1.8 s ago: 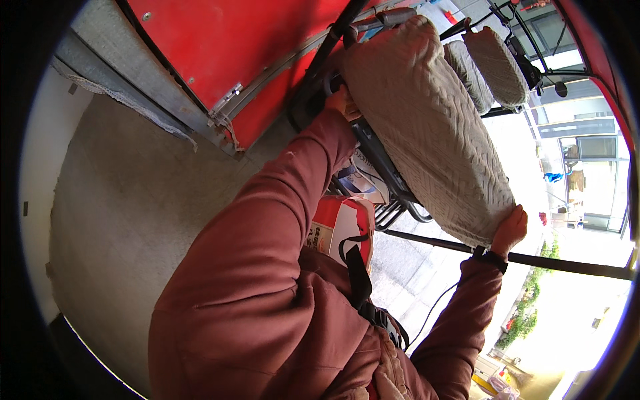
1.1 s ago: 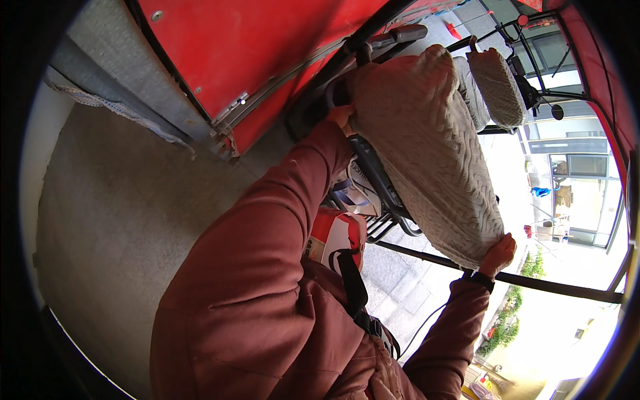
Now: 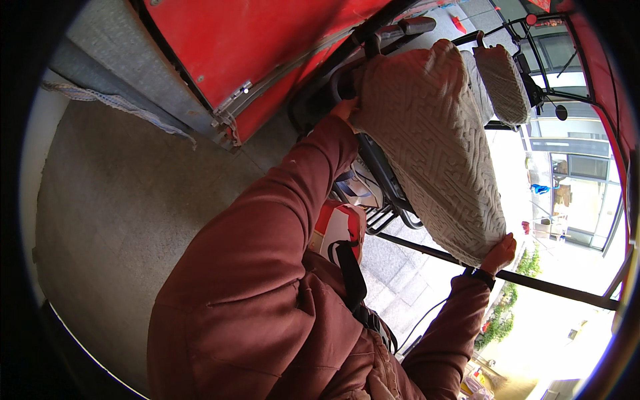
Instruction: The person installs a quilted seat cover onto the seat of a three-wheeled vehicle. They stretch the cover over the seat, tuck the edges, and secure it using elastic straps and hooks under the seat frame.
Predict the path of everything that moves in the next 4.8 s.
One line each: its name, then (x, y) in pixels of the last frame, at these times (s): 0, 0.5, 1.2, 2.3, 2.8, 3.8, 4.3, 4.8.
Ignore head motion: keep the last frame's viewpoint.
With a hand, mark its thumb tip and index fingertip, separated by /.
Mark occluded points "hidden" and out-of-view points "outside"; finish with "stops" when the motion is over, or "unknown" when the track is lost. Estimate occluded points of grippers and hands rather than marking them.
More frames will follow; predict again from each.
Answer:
left hand: (359, 95)/(371, 99) (356, 99)/(365, 100) (359, 65)/(365, 60) (365, 103)/(366, 82) (359, 82)/(368, 71) (350, 82)/(365, 78) (357, 87)/(369, 82) (352, 89)/(371, 86)
right hand: (511, 234)/(506, 234) (511, 234)/(506, 235) (511, 233)/(505, 235) (511, 233)/(507, 234) (511, 234)/(506, 235) (512, 232)/(507, 233) (432, 161)/(428, 144) (354, 93)/(357, 100)

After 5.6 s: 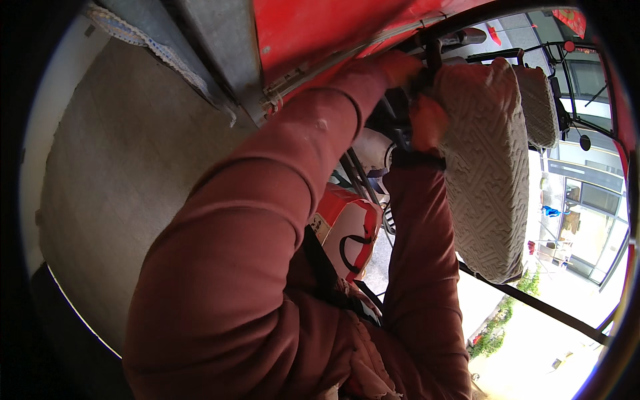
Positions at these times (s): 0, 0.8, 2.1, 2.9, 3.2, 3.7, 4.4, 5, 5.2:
grey quilted seat cover: (483, 165) (486, 165) (489, 162) (477, 163) (479, 163) (483, 161) (475, 171) (469, 182) (473, 184)
left hand: (405, 78)/(416, 76) (410, 99)/(421, 95) (415, 89)/(412, 87) (405, 106)/(404, 105) (404, 106)/(403, 104) (406, 94)/(406, 92) (404, 151)/(412, 140) (400, 131)/(394, 127) (397, 134)/(396, 131)
right hand: (418, 93)/(412, 98) (425, 113)/(420, 122) (424, 123)/(427, 129) (395, 111)/(398, 113) (403, 116)/(402, 119) (430, 135)/(424, 142) (401, 149)/(397, 156) (438, 210)/(437, 203) (447, 224)/(449, 216)

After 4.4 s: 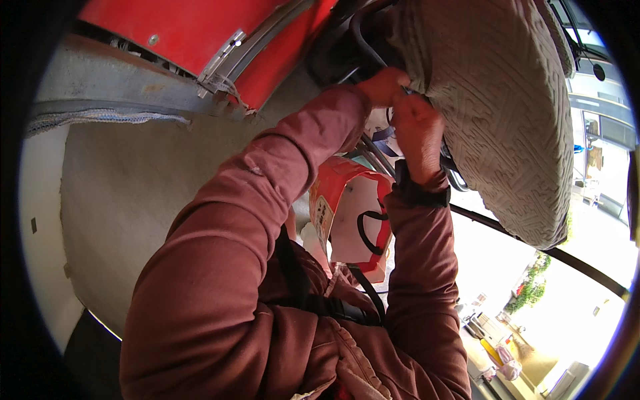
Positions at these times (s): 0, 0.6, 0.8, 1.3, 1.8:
grey quilted seat cover: (498, 112) (492, 127) (498, 129) (488, 127) (491, 125)
left hand: (406, 103)/(413, 88) (394, 79)/(386, 77) (392, 84)/(389, 80) (408, 90)/(411, 81) (415, 79)/(418, 78)
right hand: (398, 100)/(396, 110) (461, 165)/(459, 156) (474, 180)/(475, 170) (455, 199)/(452, 191) (478, 213)/(477, 204)

